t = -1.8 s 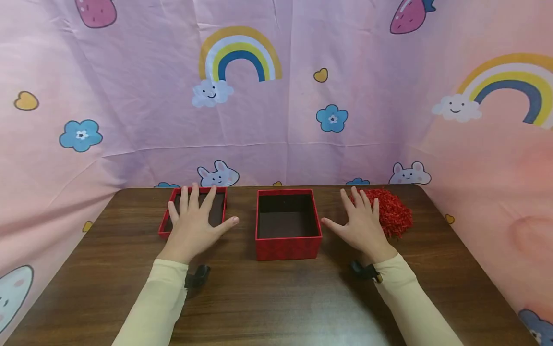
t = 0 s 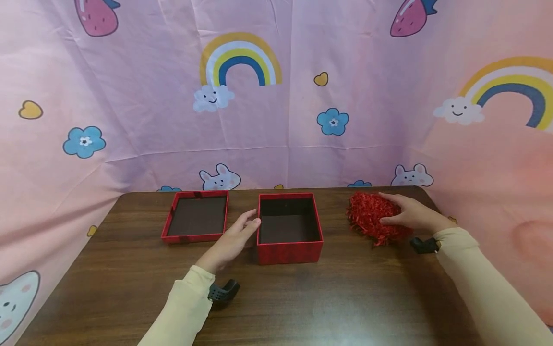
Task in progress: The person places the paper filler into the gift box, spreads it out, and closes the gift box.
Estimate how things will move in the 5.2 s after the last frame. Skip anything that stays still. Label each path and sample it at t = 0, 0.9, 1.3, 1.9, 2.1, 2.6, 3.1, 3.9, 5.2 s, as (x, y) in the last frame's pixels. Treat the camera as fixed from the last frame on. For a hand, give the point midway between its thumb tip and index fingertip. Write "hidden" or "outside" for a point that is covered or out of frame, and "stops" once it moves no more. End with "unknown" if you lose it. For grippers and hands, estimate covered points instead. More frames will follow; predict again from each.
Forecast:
bunch of red shredded paper: (375, 211) (372, 208) (371, 204) (373, 201) (375, 196) (380, 178) (378, 165) (362, 159) (308, 137)
right hand: (369, 207) (367, 204) (367, 195) (370, 191) (374, 188) (380, 171) (379, 162) (360, 149) (313, 123)

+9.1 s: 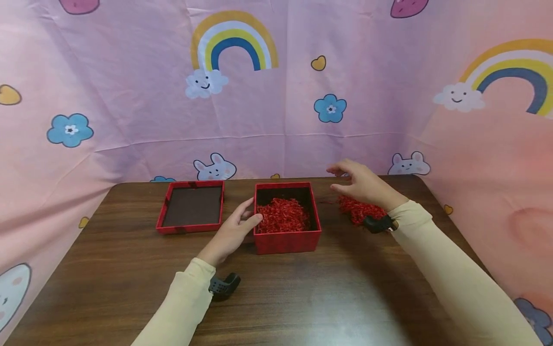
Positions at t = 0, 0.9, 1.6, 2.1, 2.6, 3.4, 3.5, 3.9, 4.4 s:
bunch of red shredded paper: (363, 210) (371, 205) (363, 203) (365, 205) (368, 198) (374, 188) (375, 186) (369, 180) (345, 173)
right hand: (319, 181) (350, 199) (344, 203) (350, 200) (352, 192) (359, 184) (359, 182) (355, 174) (329, 165)

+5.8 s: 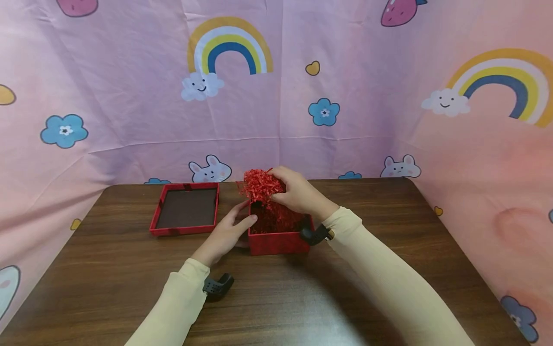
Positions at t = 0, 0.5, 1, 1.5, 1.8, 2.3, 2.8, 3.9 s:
bunch of red shredded paper: (264, 189) (273, 206) (273, 211) (268, 214) (267, 214) (268, 219) (266, 215) (270, 214)
right hand: (258, 188) (267, 204) (261, 208) (264, 229) (263, 227) (256, 216) (257, 222) (273, 220)

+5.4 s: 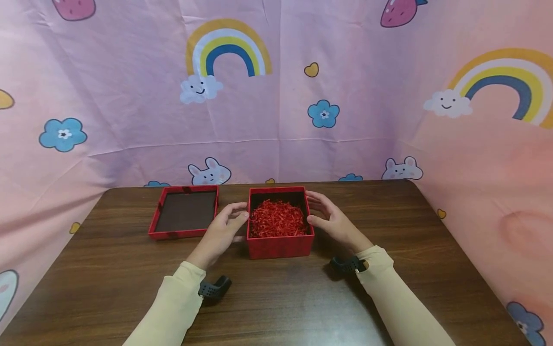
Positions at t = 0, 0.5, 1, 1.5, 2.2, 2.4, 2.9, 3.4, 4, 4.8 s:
red gift box lid with ribbon: (185, 211) (185, 211) (185, 211) (185, 211) (185, 211) (185, 211) (185, 211) (185, 211) (187, 211) (193, 191)
left hand: (240, 209) (239, 217) (236, 210) (250, 202) (237, 199) (257, 201) (230, 190) (135, 195) (152, 211) (157, 197)

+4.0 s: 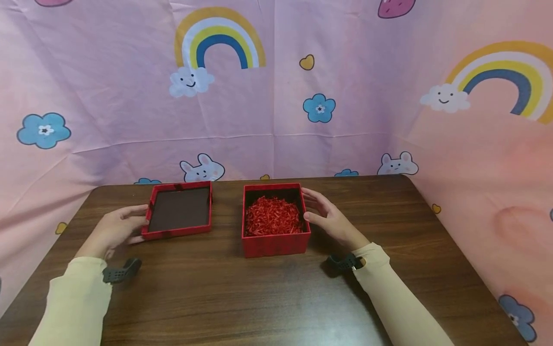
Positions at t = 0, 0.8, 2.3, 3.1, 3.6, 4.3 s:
red gift box lid with ribbon: (179, 210) (185, 190) (275, 170) (277, 180) (274, 190) (274, 206)
left hand: (142, 211) (148, 195) (230, 174) (227, 184) (232, 199) (237, 217)
right hand: (293, 202) (293, 202) (299, 169) (307, 177) (297, 193) (294, 214)

